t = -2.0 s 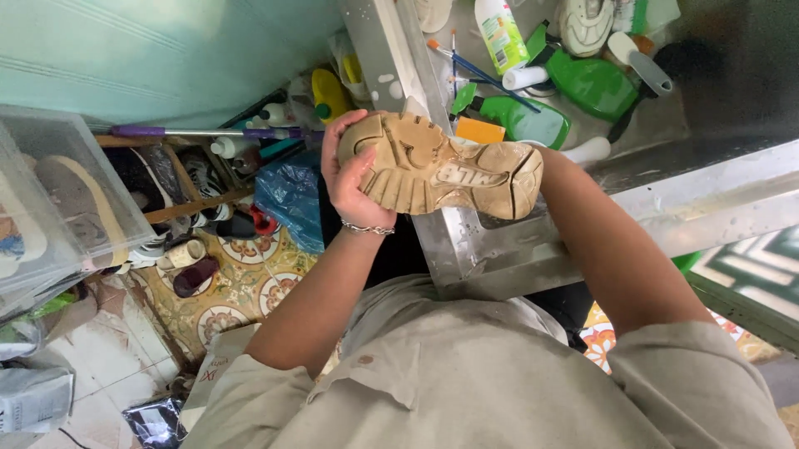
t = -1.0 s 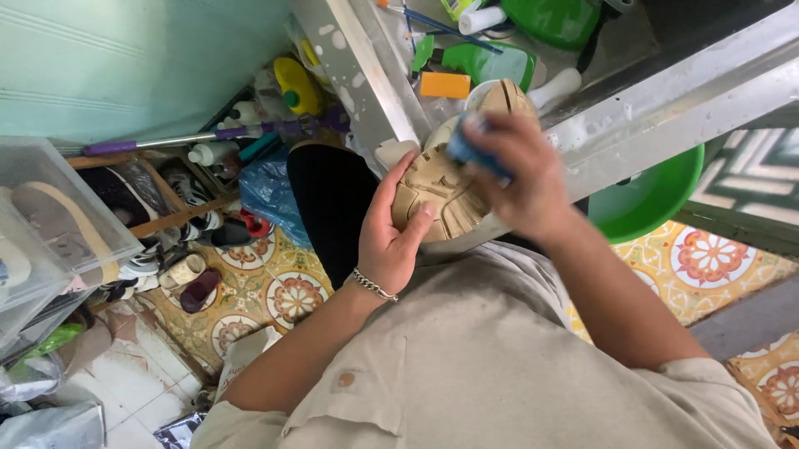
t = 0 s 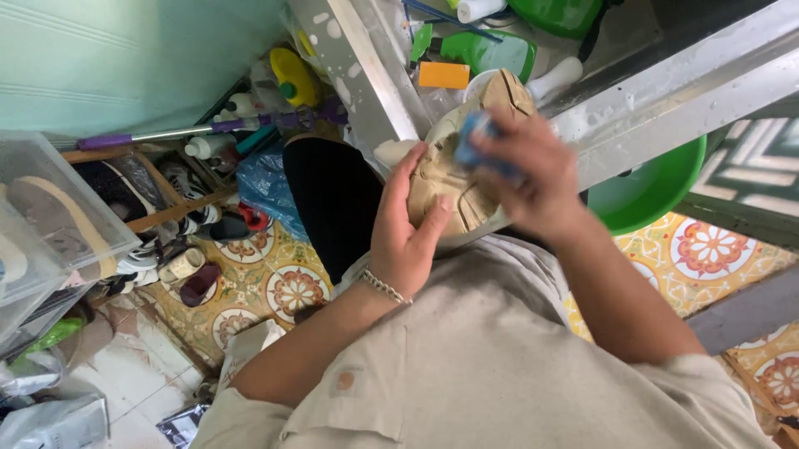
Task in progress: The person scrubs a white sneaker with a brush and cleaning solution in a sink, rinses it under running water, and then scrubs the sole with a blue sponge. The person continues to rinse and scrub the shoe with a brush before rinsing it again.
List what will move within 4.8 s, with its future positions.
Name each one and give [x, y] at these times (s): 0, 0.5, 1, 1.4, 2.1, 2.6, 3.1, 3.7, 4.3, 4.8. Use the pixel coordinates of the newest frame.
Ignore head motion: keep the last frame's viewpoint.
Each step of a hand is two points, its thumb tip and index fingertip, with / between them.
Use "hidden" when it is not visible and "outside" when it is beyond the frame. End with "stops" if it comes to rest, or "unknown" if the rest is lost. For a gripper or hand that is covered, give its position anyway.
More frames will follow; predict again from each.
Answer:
white sneaker with tan sole: [464, 160] [464, 161] [467, 165] [477, 144] [472, 158] [444, 184] [477, 128] [476, 140] [493, 149] [497, 146]
blue scrub brush: [487, 148] [497, 138] [503, 137] [471, 189] [499, 176] [504, 164] [505, 181] [523, 147] [531, 122] [531, 151]
left hand: [447, 194]/[423, 146] [466, 204]/[447, 147] [465, 204]/[445, 145] [458, 203]/[432, 147] [440, 193]/[424, 146] [443, 111]/[459, 115] [424, 69]/[493, 60] [426, 78]/[484, 60] [465, 74]/[523, 55] [455, 76]/[515, 42]
right hand: [474, 167]/[472, 139] [482, 158]/[482, 129] [486, 155]/[482, 129] [459, 211]/[455, 186] [481, 196]/[481, 170] [492, 198]/[534, 136] [486, 206]/[504, 158] [501, 161]/[523, 124] [498, 143]/[530, 88] [504, 167]/[528, 122]

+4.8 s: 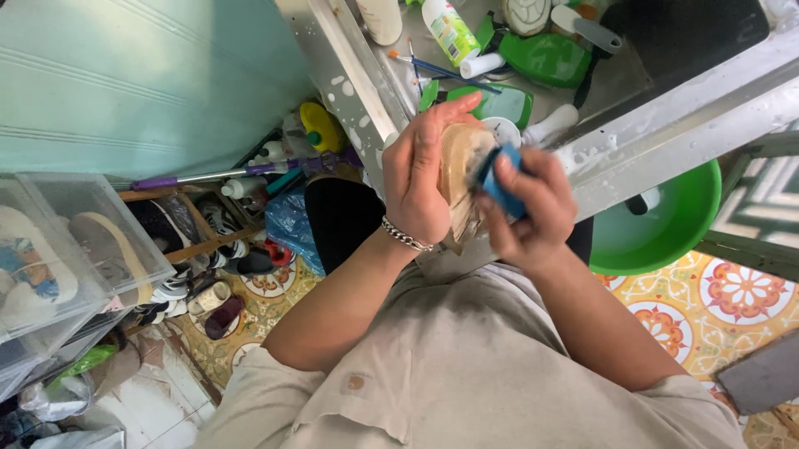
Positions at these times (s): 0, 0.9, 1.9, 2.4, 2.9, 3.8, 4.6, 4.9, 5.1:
white sneaker with tan sole: [464, 177] [450, 174] [431, 178] [434, 173] [456, 135] [422, 155] [471, 150] stops
blue scrub brush: [502, 182] [476, 207] [463, 214] [548, 163] [543, 54] hidden [511, 105] [534, 97] [508, 122]
left hand: [424, 122]/[474, 95] [409, 128]/[461, 111] [389, 131]/[440, 118] [324, 182]/[319, 159] [426, 163]/[391, 82] [398, 107]/[405, 87] [473, 73]/[474, 70] [485, 76]/[488, 69] [486, 65]/[486, 70]
right hand: [480, 197]/[497, 158] [456, 224]/[464, 188] [442, 229]/[444, 196] [561, 147]/[531, 130] [471, 114]/outside [481, 163]/[485, 154] [504, 110]/[504, 107] [513, 109]/[528, 97] [494, 133]/[505, 125]

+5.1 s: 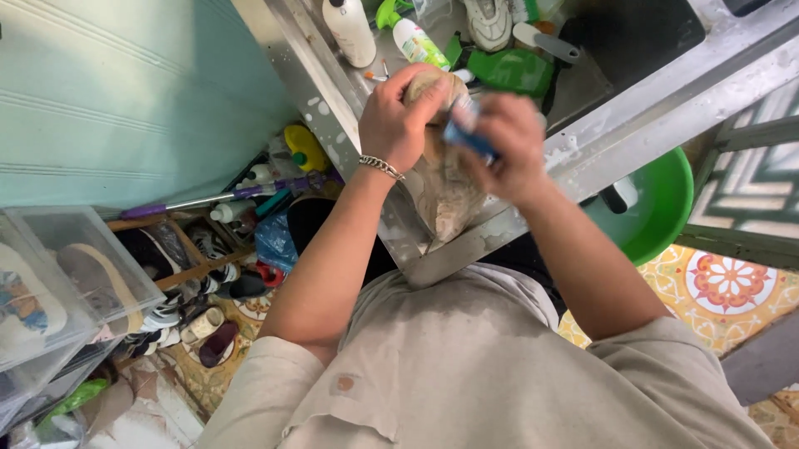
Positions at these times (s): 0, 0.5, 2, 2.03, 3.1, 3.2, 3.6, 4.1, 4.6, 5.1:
white sneaker with tan sole: [442, 160] [438, 157] [439, 163] [438, 162] [446, 166] [446, 147] [453, 170] [448, 178] [430, 179] [436, 188]
blue scrub brush: [469, 132] [464, 141] [478, 165] [471, 171] [476, 160] [463, 182] [489, 147] [497, 130] [464, 192] [481, 137]
left hand: [443, 82]/[447, 86] [385, 71]/[443, 82] [386, 116]/[423, 91] [385, 116]/[425, 91] [412, 124]/[448, 101] [413, 137]/[450, 103] [414, 123]/[451, 98] [400, 123]/[451, 109] [378, 134]/[433, 122] [384, 147]/[437, 138]
right hand: [457, 143]/[467, 135] [449, 157]/[456, 133] [456, 170]/[477, 143] [450, 179]/[471, 150] [451, 181]/[468, 146] [441, 200]/[458, 161] [468, 159]/[489, 128] [479, 139]/[493, 108] [443, 200]/[458, 169] [461, 148]/[475, 113]

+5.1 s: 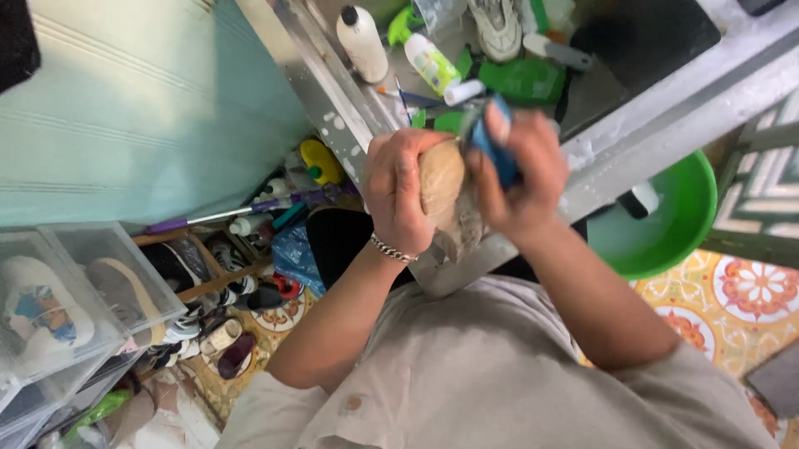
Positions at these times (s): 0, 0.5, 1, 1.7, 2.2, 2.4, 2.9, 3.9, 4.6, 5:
white sneaker with tan sole: [449, 193] [430, 173] [437, 176] [447, 168] [450, 164] [452, 160] [456, 160] [457, 167] [457, 162] [449, 161]
blue scrub brush: [493, 142] [453, 199] [481, 141] [460, 146] [478, 121] [488, 101] [507, 92] [465, 142] [491, 119] [449, 161]
left hand: [397, 154]/[449, 144] [418, 139]/[433, 122] [420, 121]/[442, 112] [435, 86]/[453, 85] [430, 89]/[449, 86] [432, 85]/[451, 85] [436, 85]/[455, 80] [440, 71]/[462, 91] [407, 77]/[454, 83] [405, 80]/[450, 85]
right hand: [473, 153]/[487, 118] [436, 214]/[438, 183] [466, 152]/[474, 127] [454, 151]/[452, 136] [463, 129]/[472, 112] [468, 114]/[484, 98] [529, 113]/[511, 78] [483, 102]/[491, 119] [513, 77]/[516, 105] [474, 121]/[482, 145]

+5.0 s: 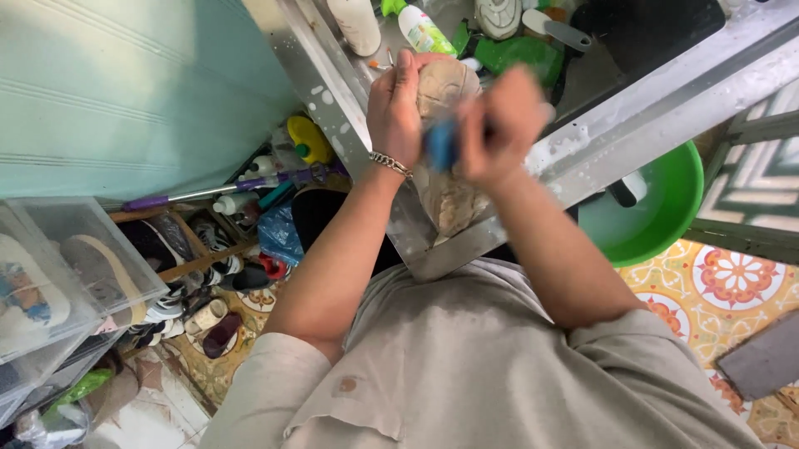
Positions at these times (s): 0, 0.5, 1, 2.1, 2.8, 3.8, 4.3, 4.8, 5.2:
white sneaker with tan sole: [444, 143] [439, 144] [440, 140] [445, 79] [504, 36] [516, 60] [517, 50] [475, 59] [422, 57]
blue scrub brush: [444, 143] [466, 140] [470, 158] hidden [475, 103] stops
left hand: [401, 54]/[448, 62] [394, 51]/[441, 63] [390, 54]/[432, 63] [378, 17]/[385, 11] outside outside/[480, 0] outside [468, 76]/[439, 18] [448, 88]/[403, 22]
right hand: [472, 101]/[480, 127] [486, 99]/[495, 125] [482, 123]/[492, 143] [474, 110]/[467, 85] [505, 56]/[520, 42] [524, 67]/[535, 44] [543, 57]/[535, 36] [492, 44]/[477, 57] [468, 39]/[443, 102]

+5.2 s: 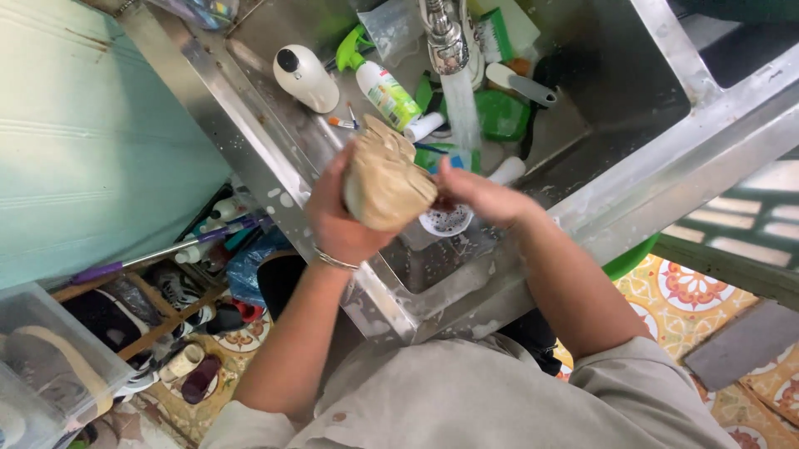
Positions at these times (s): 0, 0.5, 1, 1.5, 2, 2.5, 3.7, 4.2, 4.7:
white sneaker with tan sole: [387, 177] [334, 199] [348, 247] [377, 259] [359, 282] [384, 251] [382, 254] [359, 322] [366, 329]
white brush with grey handle: [522, 85] [512, 86] [453, 230] [441, 212] [466, 218] [500, 225] [480, 309] [484, 303] [467, 322]
left hand: [416, 206]/[363, 144] [312, 235]/[281, 132] [328, 276]/[341, 164] [384, 288]/[381, 194] [374, 316]/[336, 233] [365, 225]/[350, 189] [348, 226]/[335, 189] [334, 327]/[295, 293] [350, 335]/[310, 304]
right hand: [434, 154]/[412, 199] [521, 113]/[525, 82] [460, 230]/[450, 218] [450, 215]/[444, 211] [443, 213]/[447, 204] [488, 226]/[494, 209] [473, 299]/[474, 296] [477, 296]/[477, 285] [465, 305]/[467, 302]

